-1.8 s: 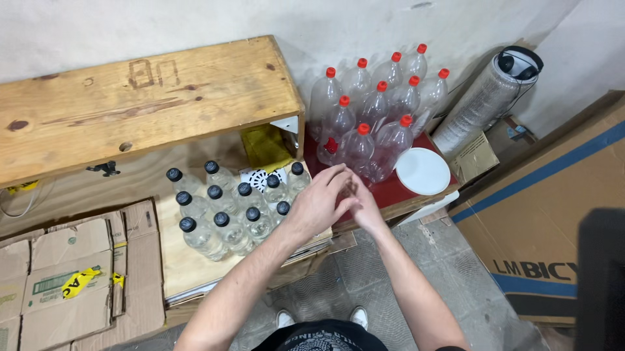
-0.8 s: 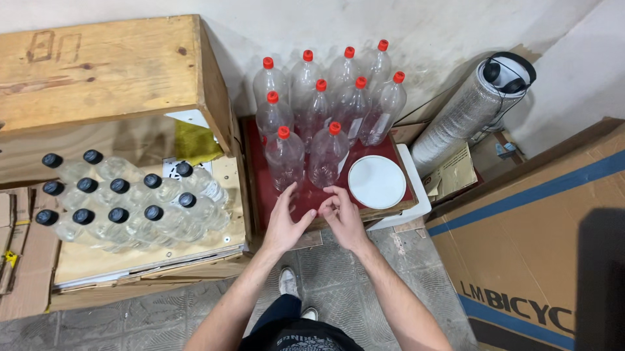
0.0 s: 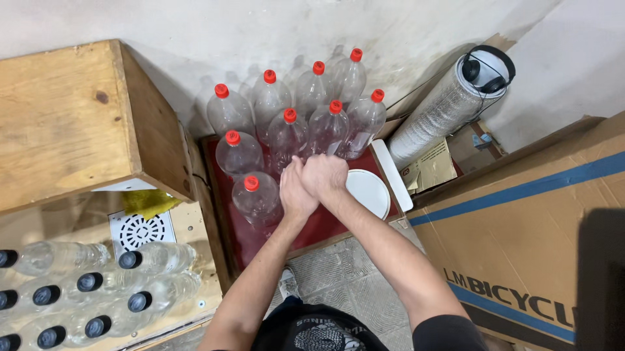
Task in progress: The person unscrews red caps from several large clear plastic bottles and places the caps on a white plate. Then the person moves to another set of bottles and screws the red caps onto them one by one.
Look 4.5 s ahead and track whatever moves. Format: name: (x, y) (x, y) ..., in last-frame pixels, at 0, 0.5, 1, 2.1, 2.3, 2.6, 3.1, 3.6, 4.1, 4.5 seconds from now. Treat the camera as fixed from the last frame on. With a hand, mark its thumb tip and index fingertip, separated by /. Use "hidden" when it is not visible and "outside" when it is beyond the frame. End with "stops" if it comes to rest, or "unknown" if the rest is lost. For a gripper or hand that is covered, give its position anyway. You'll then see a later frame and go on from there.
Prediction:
red bottle cap: hidden hidden hidden (311, 170) (330, 160) (358, 180) (356, 193) stops
left hand: (322, 180)/(297, 154) (326, 184)/(305, 163) (326, 182)/(310, 164) (321, 181)/(306, 163) (321, 183)/(305, 164) (320, 183)/(305, 164) (319, 182)/(303, 164) (321, 182)/(302, 165) (311, 189)/(294, 161) (266, 186)/(218, 177)
right hand: (297, 163)/(314, 173) (301, 173)/(309, 170) (306, 189)/(303, 176) (311, 185)/(312, 183) (330, 169)/(322, 152) (356, 185)/(356, 174) (354, 197)/(355, 189) (323, 169)/(325, 150) (303, 180)/(301, 166) (300, 183)/(298, 165)

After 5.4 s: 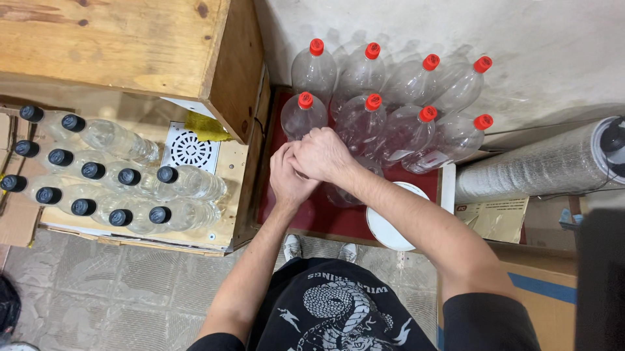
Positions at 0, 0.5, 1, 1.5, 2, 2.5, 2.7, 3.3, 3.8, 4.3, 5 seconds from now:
red bottle cap: hidden hidden hidden hidden (428, 174) (414, 215) (412, 216) hidden hidden hidden hidden
left hand: (321, 169)/(300, 147) (321, 169)/(299, 150) (315, 164)/(297, 147) (317, 165)/(299, 144) (318, 165)/(301, 143) (315, 164)/(300, 144) (314, 163)/(299, 144) (319, 167)/(299, 146) (321, 169)/(298, 148) (289, 139)/(284, 126) (318, 128)/(307, 97)
right hand: (290, 159)/(303, 151) (297, 170)/(300, 156) (296, 162)/(302, 156) (294, 159)/(300, 157) (415, 181)/(420, 164) (404, 216)/(411, 207) (402, 217)/(408, 209) (406, 168)/(408, 163) (298, 118)/(309, 107) (294, 109)/(308, 102) (305, 113)/(302, 108)

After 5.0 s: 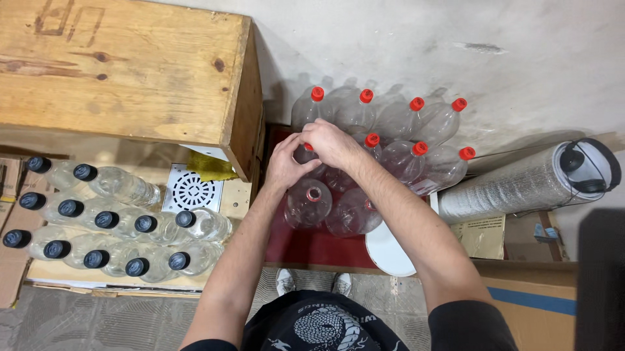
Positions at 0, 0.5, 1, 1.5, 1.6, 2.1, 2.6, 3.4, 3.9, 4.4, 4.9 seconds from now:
red bottle cap: (309, 146) (308, 146) (318, 147) (329, 147) (352, 160) (409, 215) (394, 230) stops
left hand: (322, 165)/(310, 137) (322, 166)/(307, 137) (323, 166)/(310, 136) (324, 165)/(310, 134) (325, 166)/(311, 135) (318, 165)/(308, 136) (320, 164)/(307, 135) (327, 165)/(308, 126) (363, 164)/(358, 143) (367, 163)/(360, 146) (367, 162)/(364, 142)
right hand: (309, 153)/(307, 147) (306, 149)/(310, 144) (307, 143)/(316, 141) (330, 158)/(324, 143) (350, 171)/(345, 150) (402, 219)/(404, 207) (390, 225)/(393, 213) (363, 145)/(372, 140) (360, 146)/(367, 141) (367, 152)/(367, 151) (367, 146)/(361, 148)

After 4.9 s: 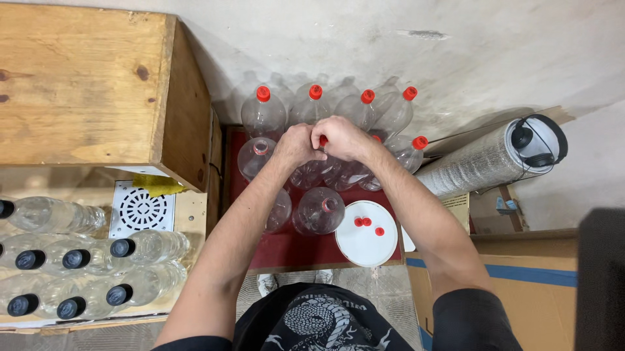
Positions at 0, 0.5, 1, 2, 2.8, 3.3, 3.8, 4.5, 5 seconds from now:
red bottle cap: (322, 141) (323, 140) (328, 147) (348, 223) stops
left hand: (325, 160)/(320, 140) (325, 162)/(320, 141) (328, 160)/(320, 141) (318, 159)/(314, 133) (343, 152)/(334, 110) (364, 168)/(360, 140) stops
right hand: (322, 145)/(317, 147) (321, 142)/(319, 134) (330, 157)/(324, 145) (346, 226)/(344, 217) (361, 147)/(369, 138) (363, 149)/(371, 140) (362, 153)/(374, 145) (367, 154)/(371, 147) (371, 149)/(366, 150)

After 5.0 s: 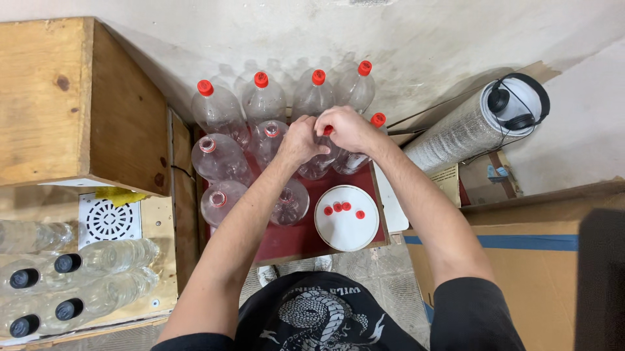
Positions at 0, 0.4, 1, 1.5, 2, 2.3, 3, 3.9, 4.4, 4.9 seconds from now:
red bottle cap: (328, 130) (324, 130) (323, 128) (343, 160) (357, 203) (352, 207) stops
red bottle cap: (378, 119) (378, 119) (378, 119) (378, 119) (378, 119) (378, 119) (374, 121) (369, 124) (369, 124) (370, 129)
left hand: (327, 153)/(319, 130) (326, 154)/(318, 130) (326, 156)/(320, 130) (326, 155)/(320, 126) (322, 157)/(318, 126) (324, 156)/(318, 125) (381, 152)/(362, 118) (370, 149)/(355, 124) stops
right hand: (329, 134)/(323, 135) (327, 132)/(320, 133) (323, 137)/(332, 130) (344, 170)/(340, 156) (355, 208)/(353, 201) (358, 191)/(359, 185) (369, 124)/(379, 113) (368, 134)/(373, 122) (361, 135)/(376, 117) (371, 135)/(366, 128)

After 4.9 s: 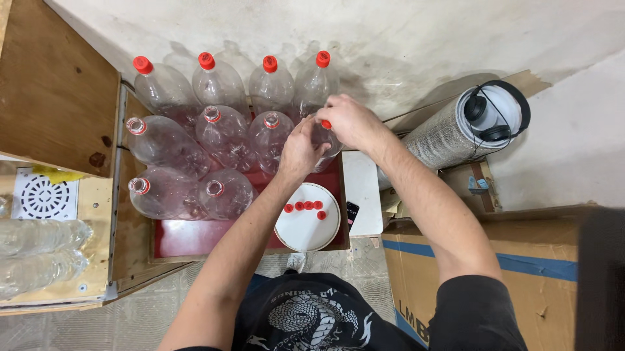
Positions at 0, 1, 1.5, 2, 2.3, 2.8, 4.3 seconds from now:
red bottle cap: (326, 124) (334, 198) (331, 208) stops
red bottle cap: (322, 59) (322, 59) (322, 59) (322, 59) (322, 59) hidden (319, 120)
left hand: (329, 147)/(317, 118) (328, 145)/(315, 115) (330, 145)/(317, 116) (332, 145)/(318, 114) (340, 132)/(319, 105) (322, 68)/(321, 64) (321, 127)/(312, 122)
right hand: (328, 130)/(323, 122) (331, 205)/(329, 194) (328, 190)/(331, 179) (330, 86)/(339, 73) (306, 85)/(326, 46) (303, 92)/(315, 67) (314, 92)/(340, 54)

